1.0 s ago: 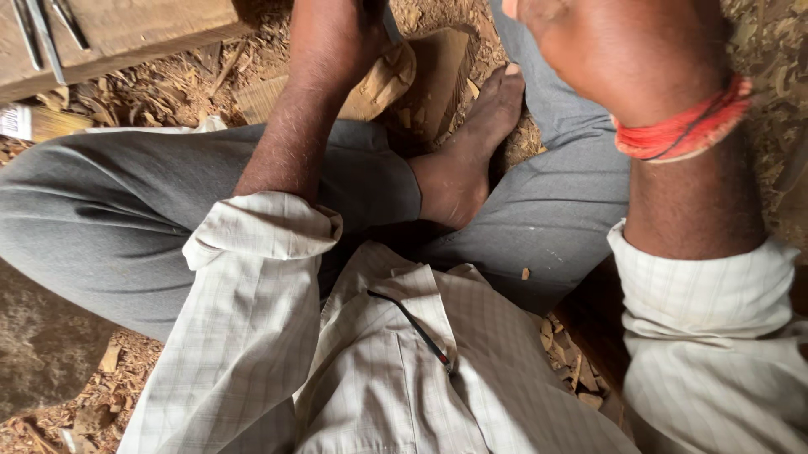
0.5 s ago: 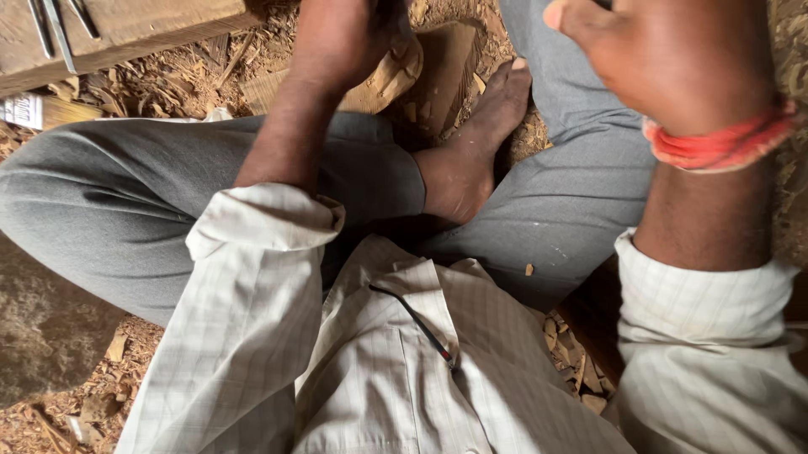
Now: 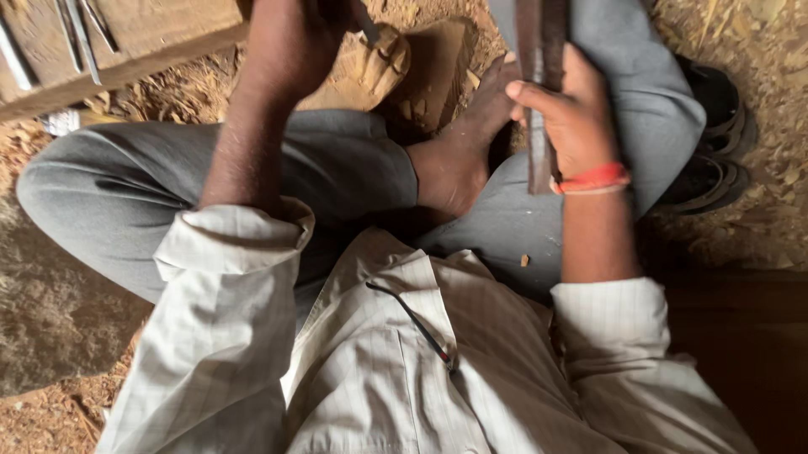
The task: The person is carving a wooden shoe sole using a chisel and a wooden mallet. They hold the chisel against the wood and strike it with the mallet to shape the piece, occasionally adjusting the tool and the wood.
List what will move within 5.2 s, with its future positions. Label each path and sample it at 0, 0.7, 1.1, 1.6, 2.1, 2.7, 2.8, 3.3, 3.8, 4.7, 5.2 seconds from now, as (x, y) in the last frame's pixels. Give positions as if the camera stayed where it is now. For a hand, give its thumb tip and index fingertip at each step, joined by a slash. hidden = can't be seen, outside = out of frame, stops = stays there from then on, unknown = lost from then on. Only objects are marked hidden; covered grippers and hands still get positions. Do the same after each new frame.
flat steel chisel: (360, 15) outside outside outside outside (448, 36) (445, 38) (440, 39) (441, 36) (427, 36) (433, 31)
long dark wooden mallet stick: (540, 69) (496, 54) (497, 53) (495, 53) (510, 70) (607, 53) (553, 56) (541, 64) (567, 52) (522, 61) (535, 59)
left hand: outside outside outside (412, 0)/outside outside (494, 12)/(479, 27) (492, 8)/(475, 22) (488, 13)/(468, 25) (488, 6)/(471, 23) (477, 0)/(464, 20) outside/(467, 18)
right hand: (512, 89)/(522, 54) (476, 97)/(483, 50) (477, 85)/(480, 62) (476, 81)/(480, 66) (494, 104)/(496, 78) (526, 108)/(575, 79) (487, 124)/(538, 76) (486, 120)/(525, 84) (505, 113)/(550, 74) (481, 134)/(527, 86) (475, 137)/(532, 89)

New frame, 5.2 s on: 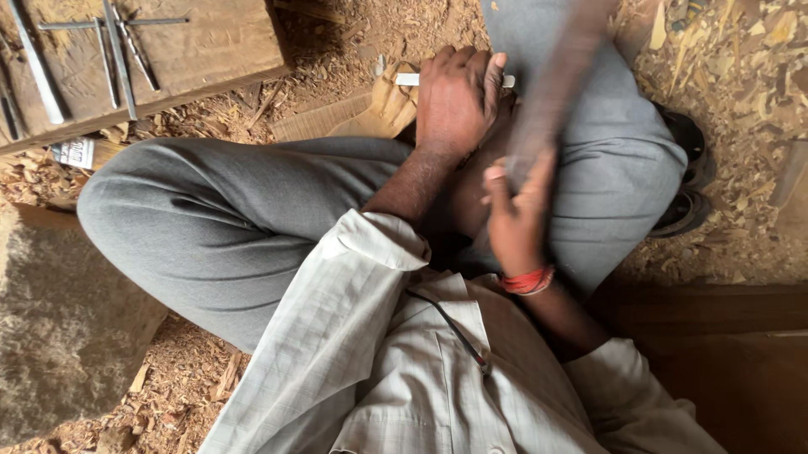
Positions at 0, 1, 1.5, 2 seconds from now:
flat steel chisel: (454, 81) (443, 84) (435, 72) (428, 61)
long dark wooden mallet stick: (545, 111) (571, 111) (580, 120) (570, 120)
left hand: (501, 59)/(484, 71) (502, 73)/(477, 80) (427, 16)/(425, 6) (438, 47)/(439, 54)
right hand: (491, 175)/(539, 135) (519, 162)/(562, 126) (531, 158)/(573, 127) (526, 157)/(567, 123)

